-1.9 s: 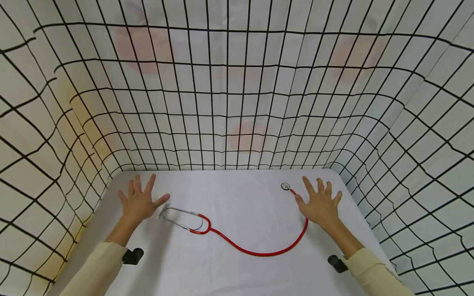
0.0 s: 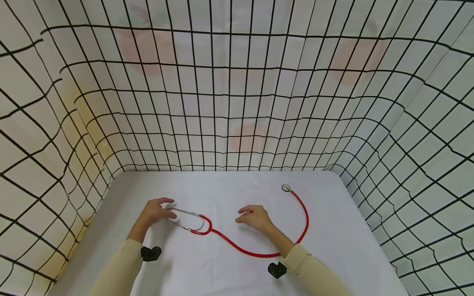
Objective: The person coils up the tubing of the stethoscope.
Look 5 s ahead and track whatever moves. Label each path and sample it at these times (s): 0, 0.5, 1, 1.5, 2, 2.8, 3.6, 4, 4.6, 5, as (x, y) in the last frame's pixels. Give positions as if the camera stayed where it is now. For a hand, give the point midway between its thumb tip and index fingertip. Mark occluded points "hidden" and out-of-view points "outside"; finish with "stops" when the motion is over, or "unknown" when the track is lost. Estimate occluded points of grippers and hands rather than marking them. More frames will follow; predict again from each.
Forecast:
red stethoscope: (236, 247) (236, 247) (236, 245) (236, 245) (239, 242) (252, 228) (257, 219) (258, 217) (255, 203) (255, 203)
left hand: (179, 209) (177, 210) (176, 214) (174, 217) (176, 219) (186, 212) (195, 203) (195, 200) (192, 199) (198, 200)
right hand: (241, 215) (227, 226) (225, 234) (226, 234) (230, 230) (246, 220) (259, 222) (265, 221) (270, 210) (267, 206)

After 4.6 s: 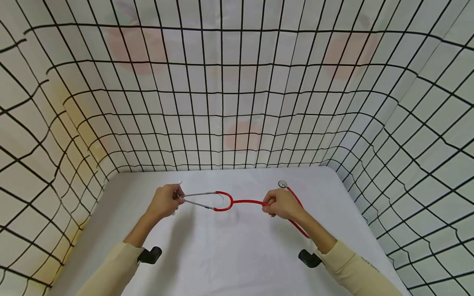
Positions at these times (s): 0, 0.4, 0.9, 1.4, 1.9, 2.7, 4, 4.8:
red stethoscope: (250, 201) (251, 202) (238, 204) (234, 210) (236, 212) (239, 190) (226, 192) (234, 218)
left hand: (187, 199) (194, 200) (207, 206) (220, 211) (223, 210) (224, 189) (208, 189) (223, 214)
right hand: (266, 208) (262, 204) (247, 200) (238, 199) (233, 199) (229, 190) (229, 207) (235, 200)

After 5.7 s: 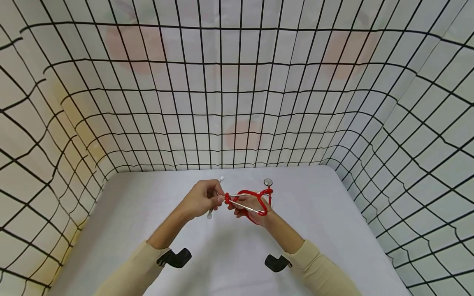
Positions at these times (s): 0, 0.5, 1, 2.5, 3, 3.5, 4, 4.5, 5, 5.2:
red stethoscope: (241, 200) (239, 191) (231, 188) (229, 211) (235, 220) (240, 213) (236, 196) (220, 184) (219, 189) (220, 191)
left hand: (227, 199) (223, 191) (217, 187) (217, 206) (226, 215) (228, 209) (221, 194) (209, 186) (206, 187) (207, 190)
right hand: (233, 201) (229, 200) (228, 203) (239, 199) (239, 197) (239, 200) (232, 206) (231, 204) (227, 214) (225, 217)

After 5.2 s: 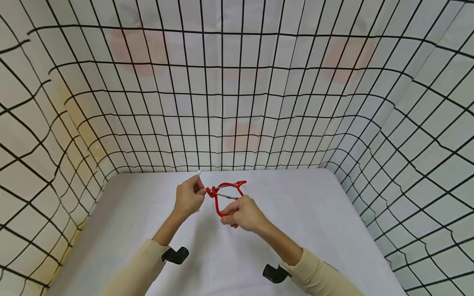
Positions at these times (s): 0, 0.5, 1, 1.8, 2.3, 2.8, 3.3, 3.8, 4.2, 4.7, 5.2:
red stethoscope: (220, 192) (227, 205) (237, 213) (239, 204) (228, 182) (218, 180) (217, 192) (225, 212) (232, 217) (235, 211) (232, 198)
left hand: (207, 190) (214, 200) (225, 207) (225, 197) (215, 182) (204, 181) (202, 189) (214, 204) (221, 210) (222, 205) (219, 195)
right hand: (224, 217) (233, 202) (241, 196) (241, 198) (231, 202) (227, 205) (229, 212) (236, 199) (243, 196) (241, 199) (237, 198)

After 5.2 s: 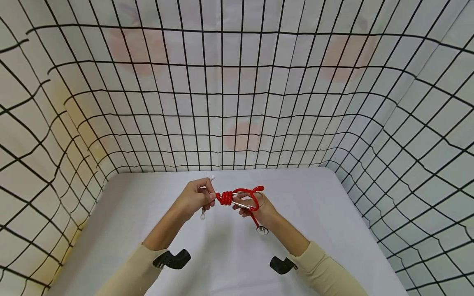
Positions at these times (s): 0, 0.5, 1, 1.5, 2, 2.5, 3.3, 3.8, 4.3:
red stethoscope: (233, 198) (230, 192) (229, 191) (219, 190) (223, 199) (232, 209) (236, 209) (238, 202) (231, 196)
left hand: (219, 195) (217, 190) (216, 190) (206, 189) (211, 197) (220, 203) (223, 204) (223, 199) (217, 195)
right hand: (238, 198) (233, 202) (236, 203) (233, 213) (238, 206) (243, 193) (243, 196) (238, 199) (233, 203)

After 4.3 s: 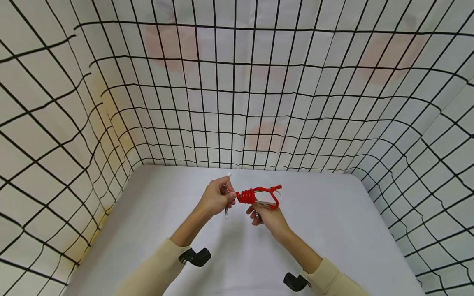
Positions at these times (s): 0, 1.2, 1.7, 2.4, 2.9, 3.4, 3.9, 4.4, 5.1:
right hand: (253, 204) (253, 198) (254, 198) (264, 189) (266, 192) (270, 191) (265, 191) (265, 195) (266, 197)

